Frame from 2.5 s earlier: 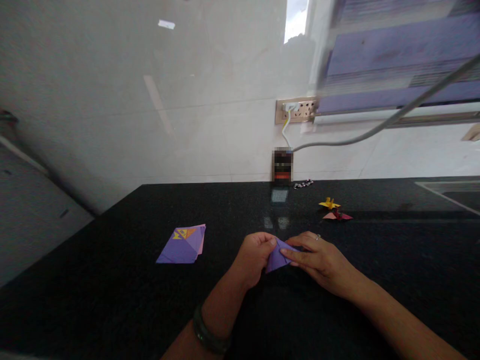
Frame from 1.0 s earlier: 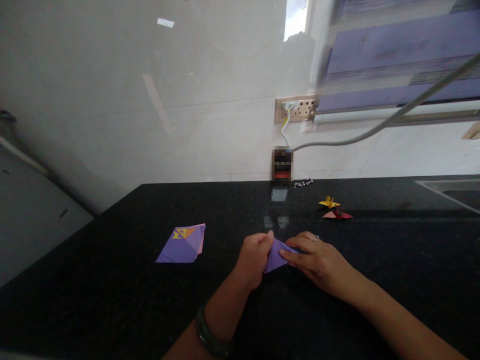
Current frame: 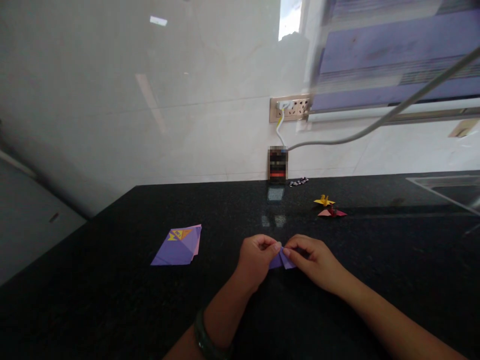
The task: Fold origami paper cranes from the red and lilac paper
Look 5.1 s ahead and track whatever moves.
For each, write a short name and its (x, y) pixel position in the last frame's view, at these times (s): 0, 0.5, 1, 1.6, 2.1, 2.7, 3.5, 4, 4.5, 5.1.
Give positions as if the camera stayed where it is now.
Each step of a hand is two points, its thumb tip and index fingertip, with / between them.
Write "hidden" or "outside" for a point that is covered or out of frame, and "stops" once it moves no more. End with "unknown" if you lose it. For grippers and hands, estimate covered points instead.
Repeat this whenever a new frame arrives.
small folded lilac origami paper: (281, 259) (283, 261) (275, 248) (286, 252) (287, 257) (300, 242) (282, 242) (284, 241) (286, 249) (285, 250)
left hand: (282, 246)/(281, 248) (285, 247)/(283, 250) (269, 232)/(269, 238) (278, 240)/(277, 244) (284, 250)/(286, 256) (280, 251)/(285, 257) (282, 240)/(288, 246) (276, 236)/(278, 247) stops
right hand: (288, 251)/(285, 258) (291, 253)/(289, 262) (294, 240)/(292, 244) (284, 251)/(284, 254) (289, 246)/(287, 248) (304, 229)/(302, 232) (295, 242)/(293, 232) (299, 238)/(287, 245) (293, 247)/(284, 245) (292, 250)/(284, 247)

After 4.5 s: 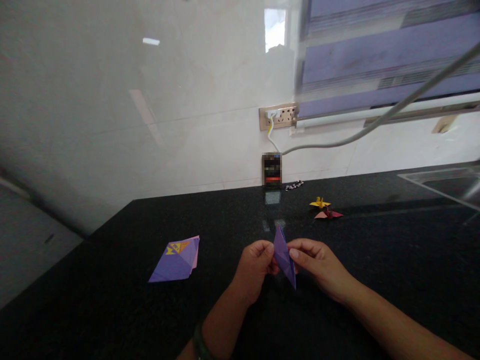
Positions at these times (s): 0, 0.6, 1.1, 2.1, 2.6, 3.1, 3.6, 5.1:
right hand: (289, 253)/(281, 252) (288, 257)/(281, 253) (290, 250)/(282, 250) (288, 253)/(283, 244) (289, 252)/(281, 243) (290, 251)/(280, 240) (288, 254)/(281, 241) (292, 249)/(293, 247)

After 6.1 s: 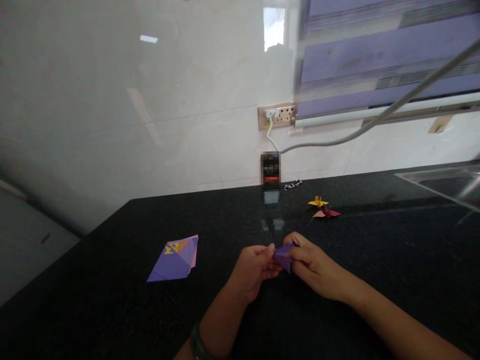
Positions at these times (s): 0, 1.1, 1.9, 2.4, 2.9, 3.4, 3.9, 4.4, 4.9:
small folded lilac origami paper: (283, 256) (280, 247) (288, 245) (290, 248) (292, 256) (291, 264) (290, 256) (281, 245) (284, 242)
left hand: (274, 245)/(281, 257) (269, 241)/(272, 252) (294, 261)/(297, 266) (296, 265)/(298, 278) (297, 265)/(294, 269) (287, 255)/(287, 286) (288, 257)/(288, 269) (277, 247)/(279, 257) (292, 258)/(293, 266)
right hand: (290, 261)/(283, 269) (288, 240)/(286, 245) (286, 253)/(284, 254) (290, 249)/(289, 250) (294, 242)/(298, 253) (291, 247)/(294, 258) (290, 247)/(290, 252) (282, 258)/(288, 266) (286, 250)/(287, 257)

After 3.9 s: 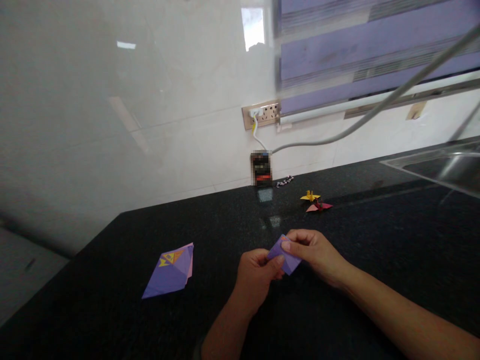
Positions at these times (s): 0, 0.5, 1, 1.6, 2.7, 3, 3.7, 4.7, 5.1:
small folded lilac origami paper: (284, 255) (275, 244) (277, 241) (278, 242) (291, 260) (279, 245) (277, 259) (272, 250) (271, 249)
left hand: (283, 256)/(284, 268) (272, 247)/(274, 257) (286, 257)/(289, 264) (284, 257)/(287, 266) (285, 258)/(285, 264) (270, 246)/(272, 257) (271, 248)/(273, 249) (264, 242)/(269, 242) (264, 241)/(268, 241)
right hand: (283, 246)/(285, 251) (277, 258)/(284, 265) (280, 249)/(282, 256) (292, 231)/(291, 238) (287, 244)/(290, 253) (281, 254)/(280, 254) (279, 256)/(282, 260) (282, 250)/(284, 243) (284, 248)/(284, 244)

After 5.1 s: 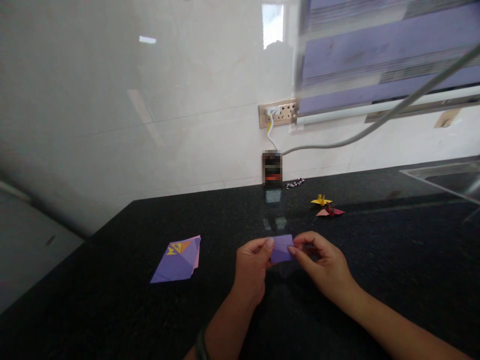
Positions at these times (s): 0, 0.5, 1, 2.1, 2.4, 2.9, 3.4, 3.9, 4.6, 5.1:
small folded lilac origami paper: (281, 249) (281, 249) (282, 252) (286, 259) (287, 260) (288, 261) (286, 259) stops
left hand: (274, 240)/(277, 241) (274, 240)/(278, 241) (277, 242)/(282, 243) (282, 249)/(290, 244) (284, 250)/(292, 244) (283, 252)/(292, 247) (282, 251)/(291, 246) (282, 251)/(291, 247) (280, 250)/(286, 249) (281, 250)/(285, 248)
right hand: (293, 249)/(294, 246) (295, 248)/(292, 242) (293, 249)/(291, 250) (292, 257)/(280, 249) (291, 255)/(281, 246) (292, 253)/(282, 252) (293, 255)/(282, 253) (292, 252)/(287, 246) (291, 254)/(287, 254) (292, 251)/(286, 252)

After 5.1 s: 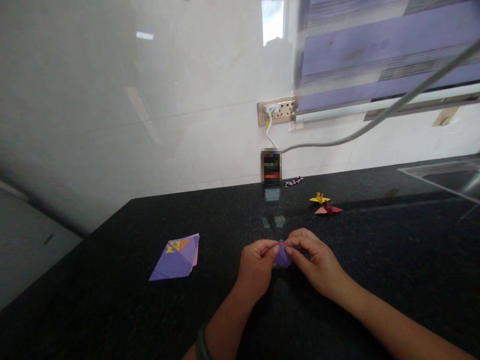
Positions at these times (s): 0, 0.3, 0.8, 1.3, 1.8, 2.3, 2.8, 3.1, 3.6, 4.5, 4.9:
left hand: (279, 248)/(283, 246) (280, 248)/(283, 245) (280, 249)/(285, 250) (280, 250)/(286, 252) (280, 250)/(287, 252) (280, 249)/(284, 253) (276, 247)/(280, 250) (267, 239)/(270, 241) (269, 240)/(273, 243) (273, 244)/(278, 247) (272, 242)/(276, 245)
right hand: (290, 248)/(284, 249) (291, 250)/(285, 252) (290, 251)/(286, 256) (289, 253)/(285, 256) (282, 258)/(286, 261) (283, 258)/(287, 267) (281, 256)/(288, 264) (281, 262)/(290, 270) (276, 261)/(282, 275) (283, 252)/(284, 257) (297, 241)/(291, 262)

